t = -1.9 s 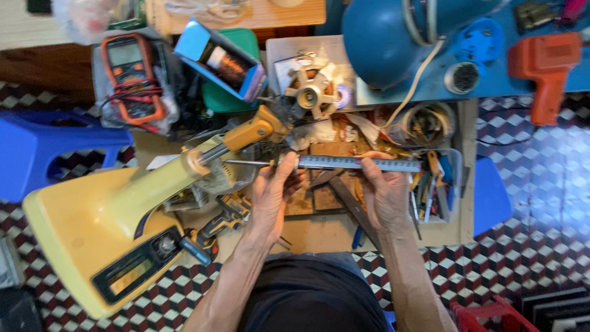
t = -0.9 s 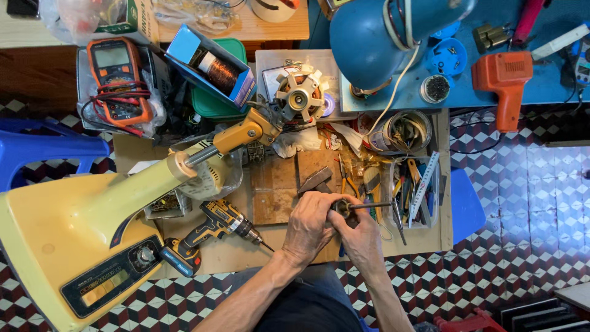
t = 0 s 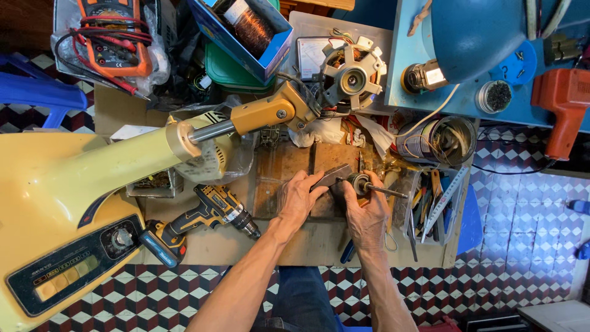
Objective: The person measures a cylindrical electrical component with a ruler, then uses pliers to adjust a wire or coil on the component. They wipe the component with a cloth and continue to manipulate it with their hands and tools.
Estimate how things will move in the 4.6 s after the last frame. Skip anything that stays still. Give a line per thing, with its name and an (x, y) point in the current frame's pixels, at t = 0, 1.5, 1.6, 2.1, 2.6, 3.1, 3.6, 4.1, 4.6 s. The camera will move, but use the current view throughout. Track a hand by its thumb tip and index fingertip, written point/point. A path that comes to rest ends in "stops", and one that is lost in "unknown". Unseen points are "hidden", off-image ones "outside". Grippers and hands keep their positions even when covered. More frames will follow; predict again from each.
motor rotor with steel shaft: (360, 184) (359, 187) (364, 189) (355, 194) (351, 196) (389, 197) (367, 183) (402, 207) (362, 212)
dark-handled hammer: (337, 180) (339, 182) (340, 186) (337, 185) (337, 185) (352, 204) (344, 191) (360, 206) (403, 211)
left hand: (332, 185)/(328, 162) (330, 193)/(322, 182) (329, 195)/(321, 185) (336, 191)/(323, 180) (336, 188)/(323, 185) (333, 189)/(323, 184) (341, 189)/(331, 185) (348, 192)/(332, 171) (371, 233)/(362, 212)
right hand: (346, 185)/(363, 171) (346, 188)/(363, 174) (351, 188)/(368, 175) (340, 193)/(361, 177) (336, 192)/(358, 175) (371, 190)/(385, 176) (349, 178)/(369, 164) (385, 211)/(413, 199) (366, 237)/(382, 196)

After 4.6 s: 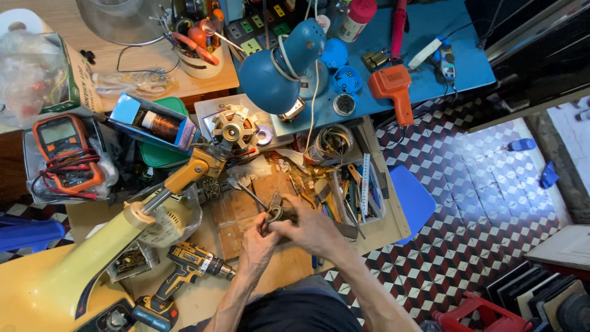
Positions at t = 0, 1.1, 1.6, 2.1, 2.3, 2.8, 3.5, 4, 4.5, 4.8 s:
motor rotor with steel shaft: (276, 214) (256, 183) (251, 183) (247, 182) (246, 181) (247, 181) (240, 182) (235, 175) stops
white numbered ruler strip: (365, 184) (355, 167) (310, 170) (302, 170) (301, 171) (302, 171) (297, 169) (291, 159) stops
left hand: (287, 226)/(282, 215) (262, 186)/(260, 177) (255, 186)/(253, 176) (252, 185)/(247, 176) (244, 182)/(247, 175) (244, 182)/(249, 176) (239, 180)/(247, 184) (232, 171)/(242, 176) stops
right hand: (277, 228)/(288, 197) (355, 161)/(355, 160) (310, 164)/(309, 164) (304, 166)/(301, 165) (303, 167)/(299, 166) (301, 169)/(300, 165) (296, 168)/(295, 164) (290, 158)/(288, 156) stops

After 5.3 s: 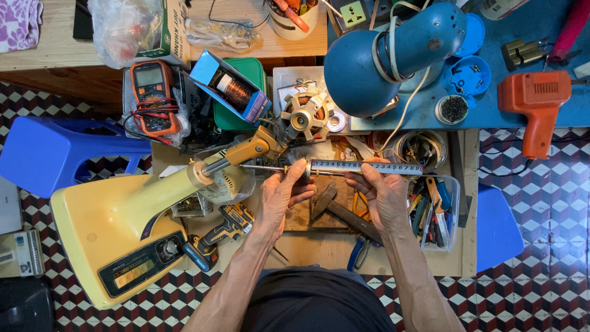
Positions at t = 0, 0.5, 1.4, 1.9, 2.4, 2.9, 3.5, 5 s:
motor rotor with steel shaft: (299, 170) (298, 170) (297, 170) (297, 170) (297, 171) (299, 177) (304, 201) (329, 222)
white numbered ruler strip: (366, 167) (364, 169) (363, 168) (363, 168) (364, 169) (373, 177) (422, 195) (422, 195)
left hand: (299, 165)/(305, 172) (297, 165)/(303, 172) (297, 163)/(303, 173) (296, 163)/(303, 173) (296, 164)/(304, 174) (297, 173)/(303, 180) (303, 198)/(310, 201) (310, 215)/(319, 204)
right hand: (367, 168)/(365, 162) (366, 169)/(363, 164) (365, 168)/(362, 164) (365, 169)/(362, 163) (364, 169)/(362, 164) (385, 179)/(379, 175) (368, 219)/(373, 201) (316, 236)/(336, 213)

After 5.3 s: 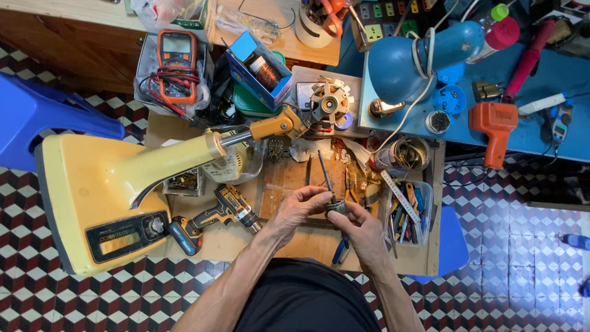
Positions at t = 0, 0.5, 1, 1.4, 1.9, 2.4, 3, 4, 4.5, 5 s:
motor rotor with steel shaft: (336, 206) (334, 221) (344, 226) (346, 246) (349, 243) (355, 225) (352, 227) (347, 235) (347, 235) (313, 221)
left hand: (325, 196)/(329, 195) (329, 210)/(337, 208) (334, 219)/(346, 212) (343, 232)/(358, 232) (343, 232)/(348, 228) (337, 215)/(349, 211) (341, 212)/(354, 210) (339, 221)/(357, 221) (340, 225)/(345, 224) (318, 218)/(321, 215)
right hand: (332, 215)/(333, 204) (331, 233)/(334, 221) (344, 237)/(337, 222) (360, 240)/(337, 247) (338, 248)/(345, 230) (359, 226)/(342, 227) (366, 227)/(342, 227) (360, 231)/(337, 240) (342, 242)/(336, 243) (310, 238)/(320, 218)

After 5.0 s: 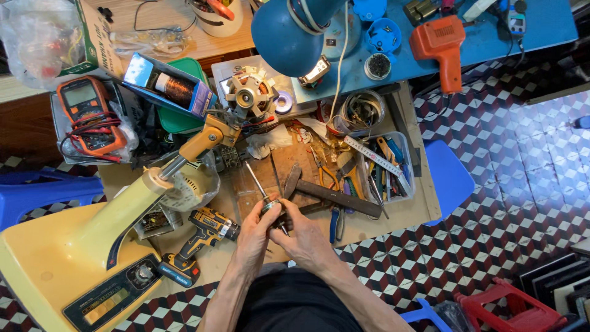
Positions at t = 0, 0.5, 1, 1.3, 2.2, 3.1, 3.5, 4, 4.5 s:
motor rotor with steel shaft: (273, 210) (267, 194) (272, 180) (274, 170) (274, 174) (274, 175) (269, 173) (270, 177) (275, 174)
yellow-handled pliers: (324, 171) (324, 171) (320, 163) (337, 181) (297, 185) (299, 187) (294, 183) (298, 190) (302, 185)
left hand: (276, 206)/(283, 200) (272, 194)/(270, 186) (264, 168)/(276, 170) (284, 172)/(276, 165) (287, 176)/(276, 170) (285, 181)/(280, 170) (283, 173)/(269, 167) (281, 183)/(280, 175) (284, 180)/(274, 163)
right hand: (272, 229)/(280, 205) (325, 176)/(331, 172) (319, 168)/(326, 161) (332, 178)/(324, 182) (300, 193)/(300, 178) (302, 193)/(296, 174) (299, 187)/(294, 170) (298, 194)/(291, 177) (305, 192)/(300, 175)

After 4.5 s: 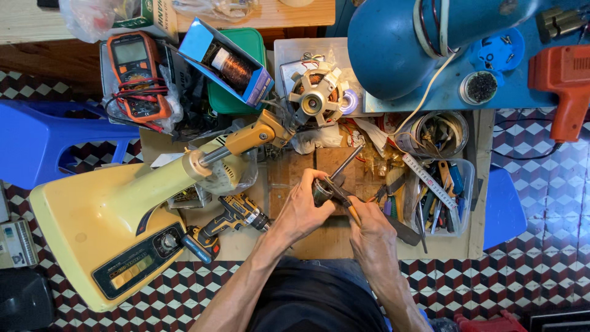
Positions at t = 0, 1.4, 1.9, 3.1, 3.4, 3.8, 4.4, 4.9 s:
motor rotor with steel shaft: (323, 189) (318, 190) (314, 196) (316, 193) (319, 186) (315, 192) (314, 197) (318, 188)
yellow-handled pliers: (348, 205) (344, 207) (342, 213) (345, 214) (349, 207) (347, 209) (342, 218) (347, 209)
left hand: (332, 200)/(324, 175) (334, 197)/(323, 187) (333, 207)/(328, 194) (338, 201)/(330, 189) (341, 192)/(328, 179) (336, 201)/(329, 178) (337, 203)/(327, 195) (337, 196)/(324, 185)
right hand: (352, 217)/(350, 197) (352, 220)/(346, 196) (345, 220)/(341, 201) (345, 219)/(343, 198) (351, 216)/(348, 195) (352, 217)/(346, 197) (342, 223)/(341, 207) (349, 220)/(349, 199)

